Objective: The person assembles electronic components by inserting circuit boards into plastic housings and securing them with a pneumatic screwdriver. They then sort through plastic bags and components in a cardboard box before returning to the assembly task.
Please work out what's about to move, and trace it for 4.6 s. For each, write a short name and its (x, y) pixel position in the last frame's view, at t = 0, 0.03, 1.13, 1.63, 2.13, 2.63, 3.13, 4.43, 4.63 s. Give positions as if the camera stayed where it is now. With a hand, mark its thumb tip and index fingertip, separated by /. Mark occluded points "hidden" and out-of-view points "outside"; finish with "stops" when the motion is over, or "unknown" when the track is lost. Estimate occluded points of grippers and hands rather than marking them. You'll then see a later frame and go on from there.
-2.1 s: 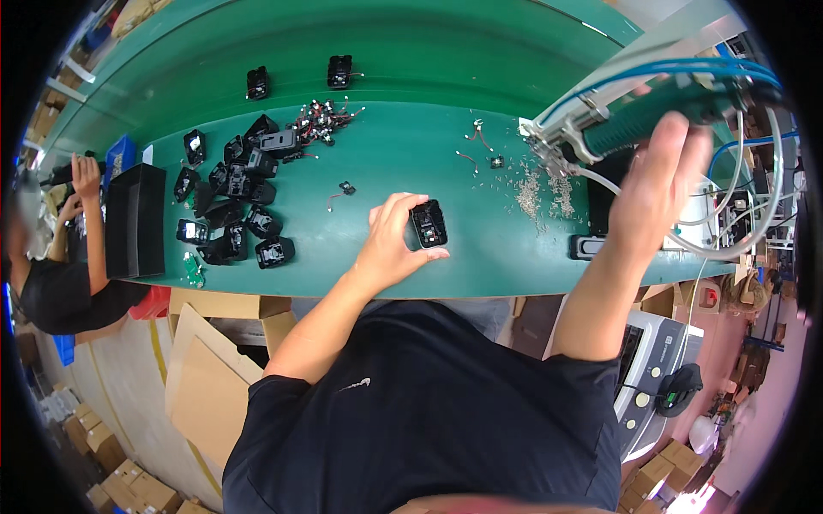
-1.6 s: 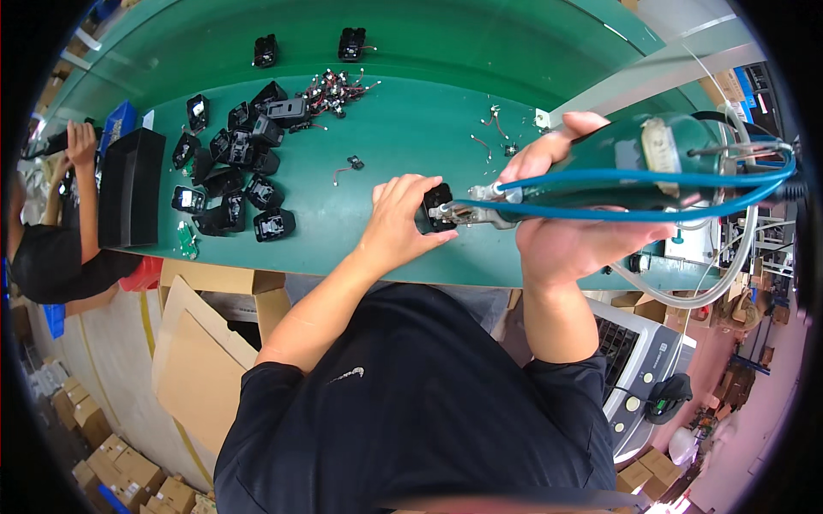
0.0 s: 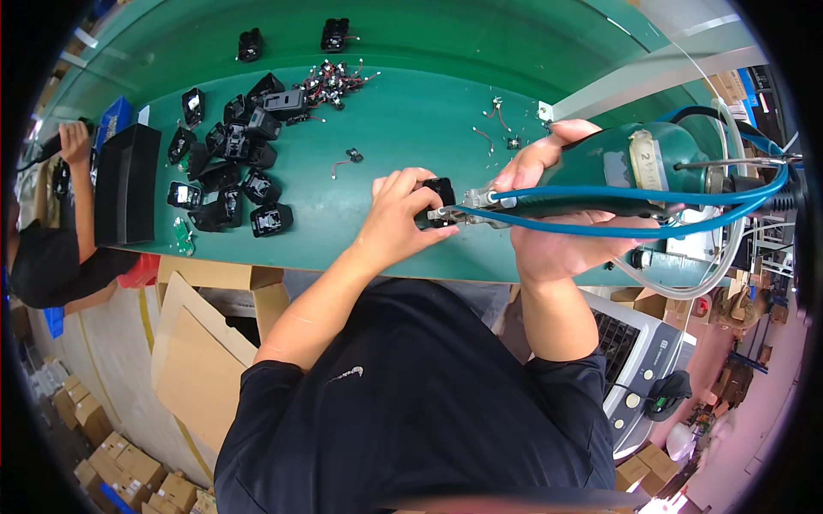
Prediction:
black plastic housing: (437, 203) (437, 204) (437, 209) (436, 209) (437, 210) (394, 37) (334, 23) stops
black plastic housing: (271, 220) (271, 220) (271, 220) (271, 220) (271, 220) (271, 220) (271, 220) (296, 253) (297, 253)
green pneumatic screwdriver: (604, 177) (604, 178) (603, 160) (591, 162) (607, 137) (654, 197) (728, 190) stops
small circuit board with wire: (354, 155) (354, 155) (354, 155) (354, 155) (354, 155) (354, 155) (359, 156) (429, 218) (427, 205)
left hand: (447, 233)/(436, 206) (448, 233)/(436, 207) (448, 238)/(442, 181) (449, 239)/(443, 179) (447, 234)/(443, 174) (391, 56)/(398, 20) (276, 189)/(260, 162) (299, 243)/(311, 211) (278, 243)/(302, 212)
right hand: (666, 253)/(557, 115) (666, 257)/(554, 118) (668, 249)/(556, 99) (650, 239)/(537, 111) (672, 201)/(567, 83) (632, 197)/(662, 166) (385, 172)/(364, 157) (434, 225)/(429, 215) (431, 224)/(426, 219)

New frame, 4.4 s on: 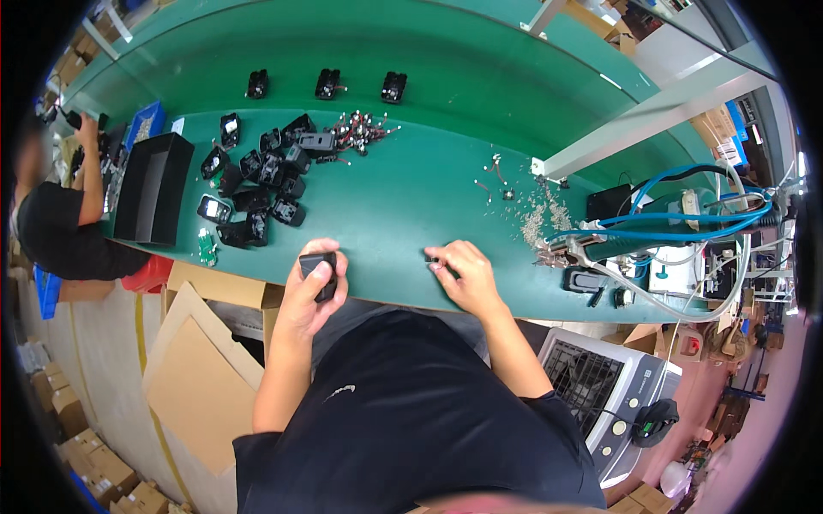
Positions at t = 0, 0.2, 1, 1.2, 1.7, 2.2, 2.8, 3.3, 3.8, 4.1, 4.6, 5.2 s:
black plastic housing: (319, 275) (318, 276) (377, 252) (385, 254) (397, 260) (398, 253) (432, 246) (439, 243) (438, 243) (438, 242) (438, 242) (436, 249)
green pneumatic screwdriver: (669, 229) (669, 229) (669, 229) (669, 229) (669, 229) (669, 229) (669, 229) (630, 215) (572, 223) (568, 220) (556, 211) (556, 207)
left hand: (322, 266)/(333, 241) (303, 265)/(324, 242) (391, 278)/(379, 226) (403, 280)/(384, 224) (407, 281)/(406, 231) (407, 273)/(411, 226) (438, 266)/(439, 220) stops
right hand: (436, 265)/(432, 255) (433, 264)/(429, 259) (443, 263)/(435, 254) (432, 267)/(430, 262) (411, 273)/(413, 270) (408, 265)/(409, 258) (458, 273)/(458, 245) (682, 245)/(633, 158) (618, 279)/(539, 179) (610, 273)/(534, 178) (599, 259)/(527, 181) (602, 252)/(517, 167)

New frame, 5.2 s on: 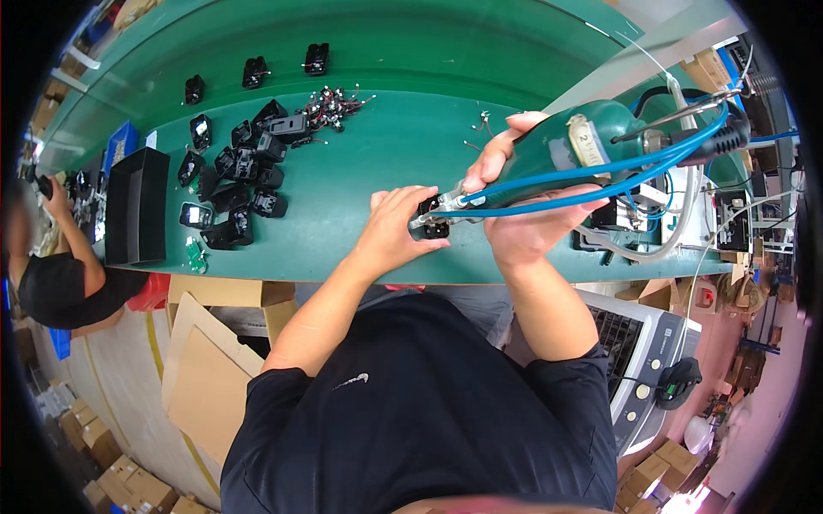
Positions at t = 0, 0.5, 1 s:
black plastic housing: (431, 218) (429, 219) (400, 85)
green pneumatic screwdriver: (556, 157) (538, 155) (648, 164)
left hand: (441, 246)/(435, 189) (440, 246)/(433, 190) (402, 109)/(398, 65)
right hand: (617, 207)/(505, 116) (587, 201)/(492, 123) (644, 157)/(681, 121)

